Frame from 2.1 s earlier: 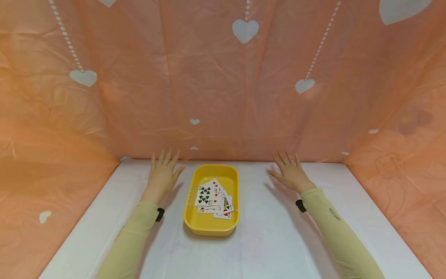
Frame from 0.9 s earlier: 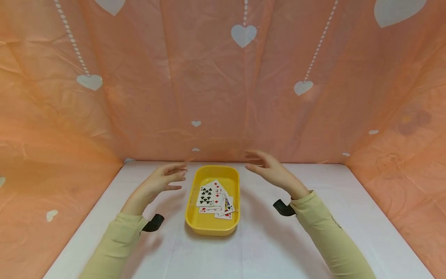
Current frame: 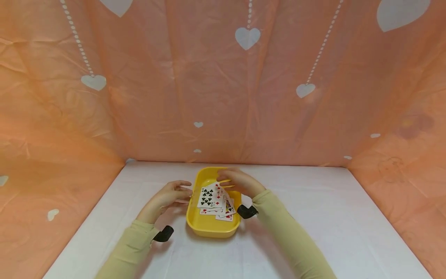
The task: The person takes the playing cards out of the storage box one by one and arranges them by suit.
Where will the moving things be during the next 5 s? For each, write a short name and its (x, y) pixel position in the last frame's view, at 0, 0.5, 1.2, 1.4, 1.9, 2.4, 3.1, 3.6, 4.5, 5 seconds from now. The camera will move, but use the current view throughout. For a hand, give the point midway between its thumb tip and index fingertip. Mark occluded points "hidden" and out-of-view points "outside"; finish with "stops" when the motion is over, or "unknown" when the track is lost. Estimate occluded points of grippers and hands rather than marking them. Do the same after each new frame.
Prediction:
red diamonds number card: (217, 197) (217, 197) (213, 197) (213, 198) (214, 198) (216, 192) (221, 182) (247, 173) (249, 188) (247, 190)
nine of clubs card: (207, 198) (207, 198) (205, 199) (204, 199) (204, 200) (205, 219) stops
right hand: (215, 174) (214, 179) (210, 190) (211, 193) (212, 192) (217, 184) (225, 177) (253, 175) (253, 194) (252, 194)

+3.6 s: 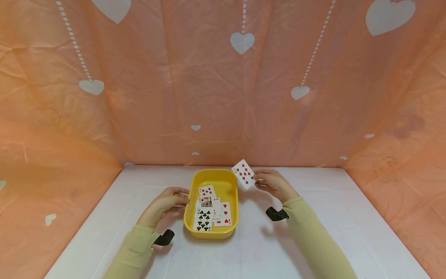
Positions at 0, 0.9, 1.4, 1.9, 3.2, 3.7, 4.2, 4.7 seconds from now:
red diamonds number card: (244, 174) (247, 189) stops
right hand: (250, 176) (250, 195) (250, 196) (254, 196) (241, 173) (220, 168) (207, 181) (206, 187)

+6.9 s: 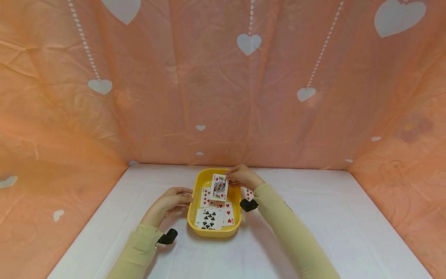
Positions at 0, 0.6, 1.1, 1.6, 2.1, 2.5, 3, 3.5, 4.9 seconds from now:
queen of diamonds card: (220, 188) (243, 181) (256, 198) (257, 215) (255, 216) stops
right hand: (222, 177) (246, 172) (259, 188) (259, 203) (259, 207) (259, 206) (259, 205) (261, 204) (220, 175)

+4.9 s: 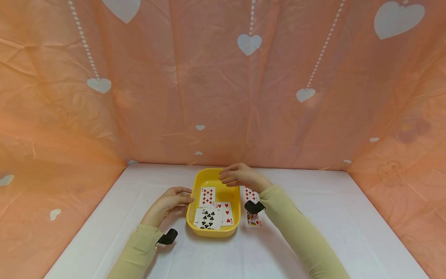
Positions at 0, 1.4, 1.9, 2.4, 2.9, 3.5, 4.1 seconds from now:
nine of clubs card: (208, 219) (208, 219) (209, 216) (209, 214) (207, 206) (222, 186) (254, 178)
right hand: (219, 175) (203, 204) (205, 207) (207, 206) (210, 196) (228, 183) (261, 182)

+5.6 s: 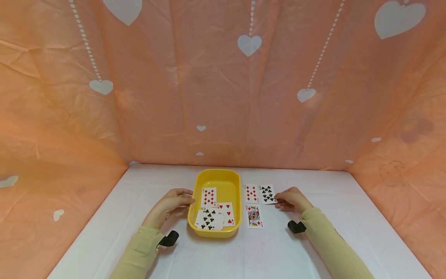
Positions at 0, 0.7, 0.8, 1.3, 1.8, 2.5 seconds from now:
right hand: (272, 199) (273, 200) (273, 200) (277, 193) (253, 173) (207, 180)

